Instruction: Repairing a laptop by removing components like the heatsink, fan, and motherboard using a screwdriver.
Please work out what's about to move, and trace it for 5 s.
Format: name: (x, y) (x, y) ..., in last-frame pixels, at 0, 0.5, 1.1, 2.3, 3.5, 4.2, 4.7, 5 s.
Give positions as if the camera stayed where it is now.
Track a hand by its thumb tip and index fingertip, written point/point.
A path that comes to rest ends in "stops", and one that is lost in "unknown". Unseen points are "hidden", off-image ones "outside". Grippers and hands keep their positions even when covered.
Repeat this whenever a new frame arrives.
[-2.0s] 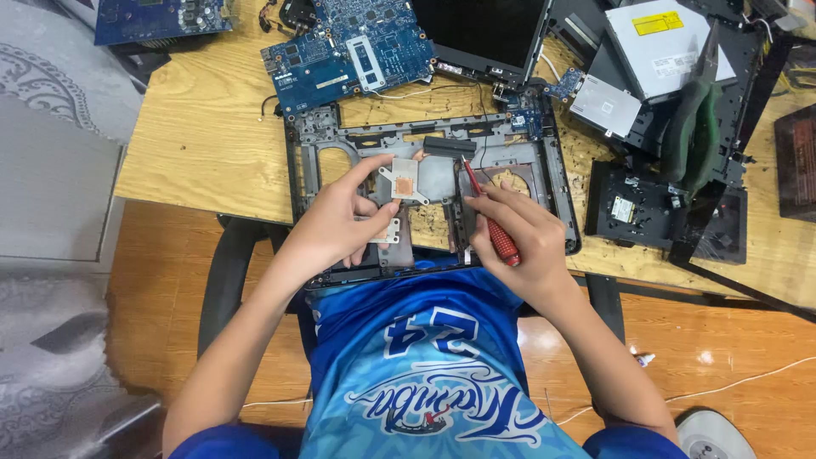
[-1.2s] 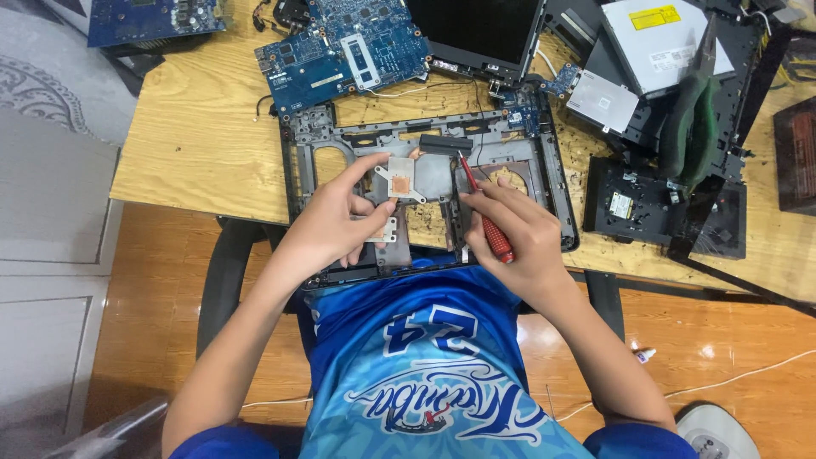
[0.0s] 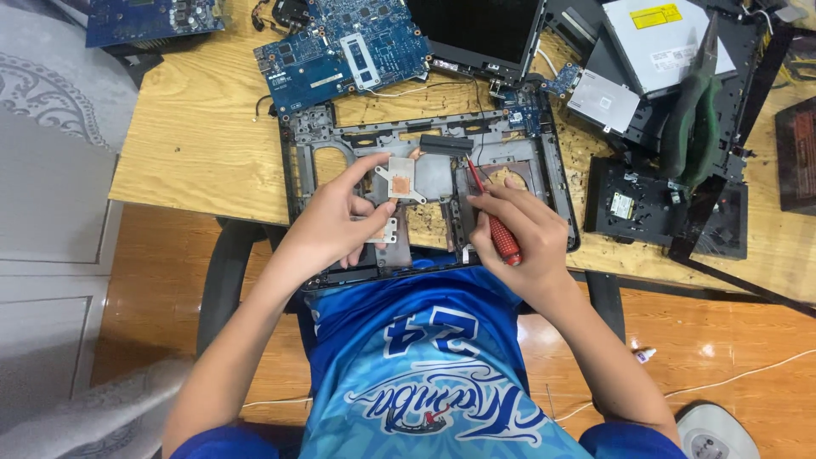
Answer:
copper heat-pipe heatsink with black fins: (402, 177) (401, 176) (401, 175) (401, 177) (404, 175) (395, 169) (373, 160) (386, 168)
left hand: (395, 210)/(388, 157) (395, 210)/(386, 156) (395, 209)/(387, 155) (396, 211)/(386, 154) (397, 209)/(390, 154) (384, 191)/(379, 151) (371, 184)/(350, 158) (383, 192)/(361, 165)
right hand: (480, 220)/(477, 198) (478, 220)/(475, 199) (477, 222)/(475, 201) (483, 219)/(479, 200) (475, 217)/(476, 181) (476, 213)/(478, 177) (474, 211)/(475, 180) (473, 219)/(479, 195)

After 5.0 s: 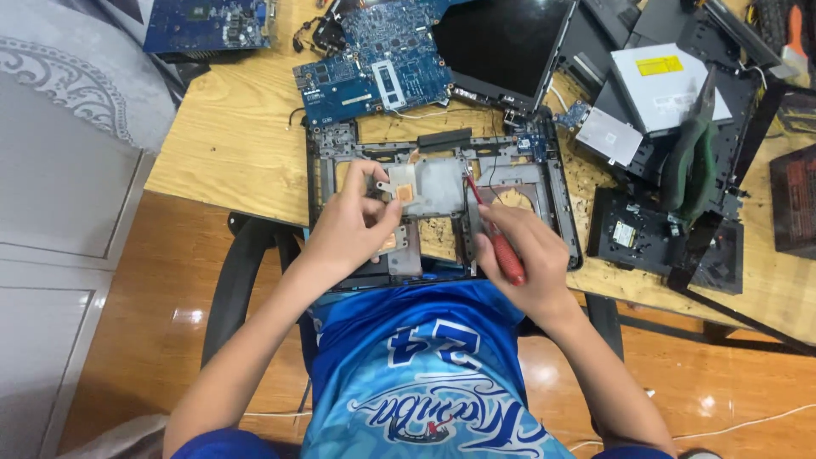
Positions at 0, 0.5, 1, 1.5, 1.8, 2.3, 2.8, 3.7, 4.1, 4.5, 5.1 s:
copper heat-pipe heatsink with black fins: (403, 184) (410, 163) (417, 163) (425, 170) (436, 173) (434, 156) (425, 158) (437, 177) (434, 171) (430, 168) (432, 161)
red-handled screwdriver: (497, 240) (485, 237) (520, 232) (515, 239) (514, 241) (496, 245) (472, 245) (432, 219) (430, 220) (437, 224) (446, 227)
left hand: (399, 206)/(381, 179) (416, 215)/(403, 160) (363, 158)/(392, 147) (390, 187)/(409, 160) (394, 189)/(411, 169) (403, 193)/(420, 165) (403, 189)/(406, 177) (402, 204)/(406, 194) (404, 208)/(404, 197) (406, 207)/(402, 197) (410, 223)/(412, 172)
right hand: (480, 234)/(487, 211) (465, 247)/(473, 220) (508, 234)/(508, 216) (511, 245)/(507, 225) (509, 241)/(506, 223) (478, 267)/(482, 243) (458, 268)/(462, 254) (412, 253)/(402, 220) (421, 252)/(402, 217) (431, 256)/(412, 232) (442, 251)/(414, 230)

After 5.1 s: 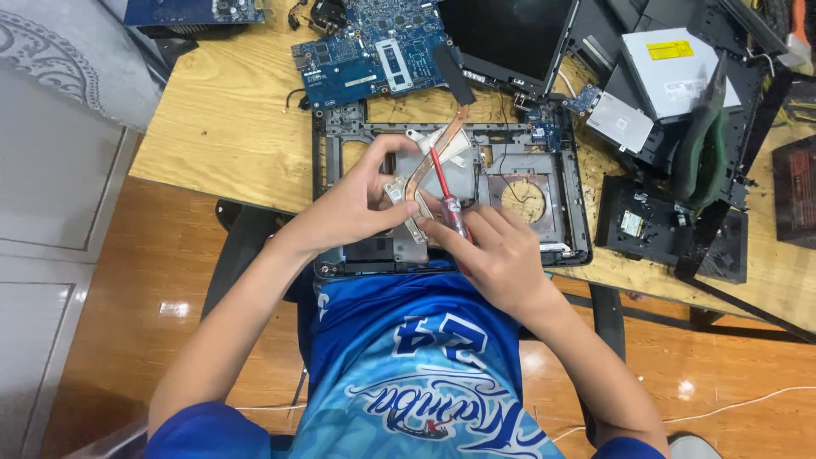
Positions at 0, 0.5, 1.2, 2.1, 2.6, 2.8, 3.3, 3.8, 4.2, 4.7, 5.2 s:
copper heat-pipe heatsink with black fins: (441, 144) (405, 153) (420, 165) (428, 161) (464, 117) (502, 69) (532, 42) stops
red-handled screwdriver: (454, 214) (483, 215) (493, 211) (473, 212) (503, 199) (542, 137) (535, 177) (549, 199) (545, 166) (526, 158) (526, 160)
black and grey laptop bottom chassis: (450, 190) (450, 190) (450, 190) (450, 190) (450, 190) (450, 190) (447, 197) (439, 209) (426, 209) stops
left hand: (416, 209)/(418, 155) (424, 218)/(422, 194) (433, 215)/(446, 201) (427, 218)/(436, 187) (437, 239)/(430, 159) (442, 245)/(452, 185) (450, 291)/(458, 248) (418, 303)/(433, 283) (439, 271)/(456, 219) (446, 240)/(446, 194) (445, 243)/(455, 205)
right hand: (448, 240)/(420, 217) (446, 239)/(456, 203) (456, 227)/(467, 213) (437, 249)/(450, 214) (466, 203)/(482, 174) (499, 139)/(514, 117) (502, 185)/(514, 149) (522, 201)/(529, 174) (518, 165)/(516, 168) (497, 161)/(504, 162) (498, 162)/(502, 164)

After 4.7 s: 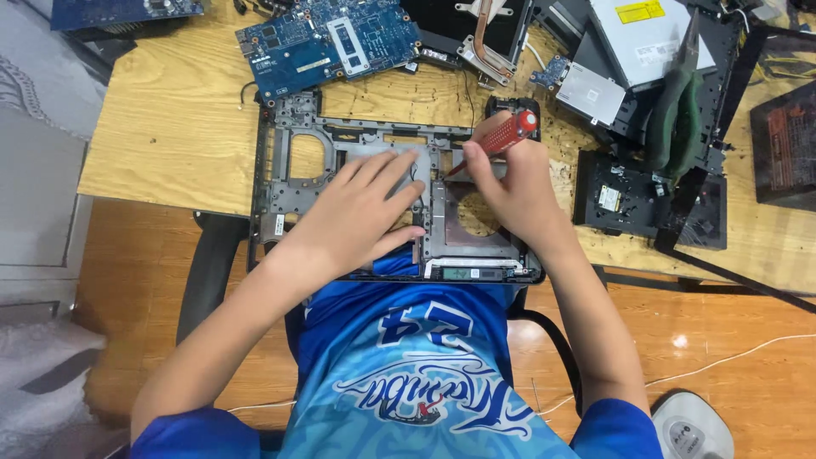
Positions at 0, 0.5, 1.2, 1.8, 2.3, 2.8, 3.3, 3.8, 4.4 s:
red-handled screwdriver: (497, 140) (498, 143) (459, 123) (475, 126) (484, 146) (501, 155) (490, 175) (492, 172) (511, 221)
left hand: (420, 233)/(417, 185) (420, 235)/(427, 194) (441, 181)/(445, 158) (438, 182)/(445, 169) (439, 193)/(447, 159) (421, 237)/(425, 197) (427, 251)/(438, 198) (420, 253)/(426, 199) (422, 258)/(432, 203)
right hand: (468, 145)/(475, 145) (468, 146)/(473, 148) (443, 148)/(475, 76) (469, 124)/(469, 93) (481, 148)/(483, 112) (486, 159)/(510, 129) (478, 190)/(496, 174) (495, 187)/(513, 177) (493, 201)/(500, 192)

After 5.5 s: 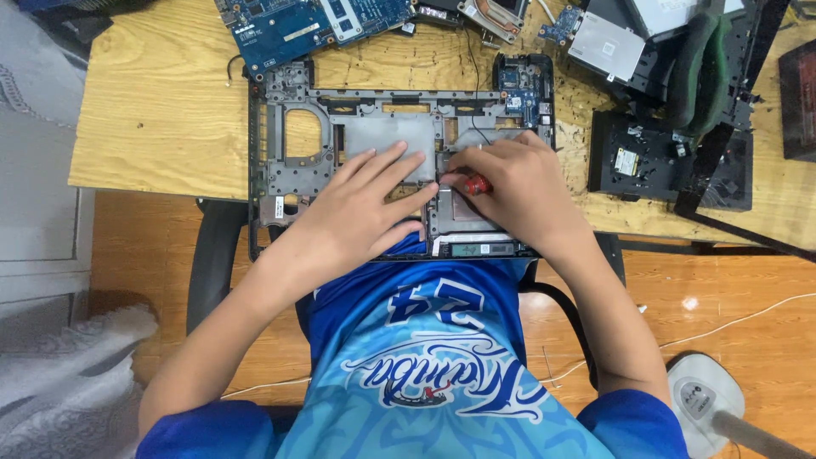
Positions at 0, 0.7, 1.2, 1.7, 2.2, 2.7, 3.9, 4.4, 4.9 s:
red-handled screwdriver: (477, 185) (481, 190) (479, 184) (477, 184) (474, 184) (467, 166) (464, 179) (464, 167) (470, 169)
right hand: (447, 186)/(455, 172) (454, 193)/(452, 176) (455, 189)/(453, 174) (452, 178)/(467, 169) (455, 181)/(449, 159) (464, 178)/(442, 137) (463, 174)/(441, 136) (454, 170)/(441, 150) (456, 166)/(438, 134)

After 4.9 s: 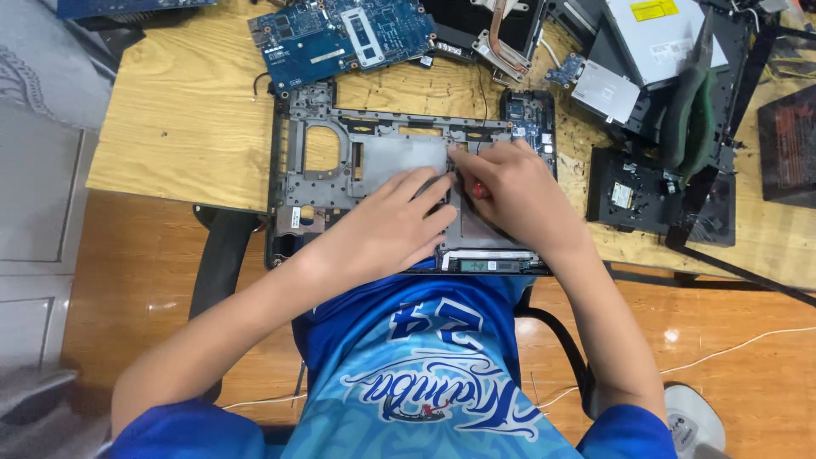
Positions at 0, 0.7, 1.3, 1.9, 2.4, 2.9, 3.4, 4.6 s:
red-handled screwdriver: (479, 189) (483, 165) (490, 158) (480, 152) (478, 143) stops
left hand: (440, 245)/(445, 214) (440, 246)/(444, 214) (436, 251)/(445, 215) (442, 246)/(447, 211) (442, 246)/(450, 208) stops
right hand: (466, 186)/(451, 155) (457, 163)/(459, 156) (458, 156)/(460, 148) (454, 165)/(454, 142) (455, 159)/(462, 146) (455, 156)/(460, 144) (452, 154)/(456, 144) (455, 150)/(463, 139)

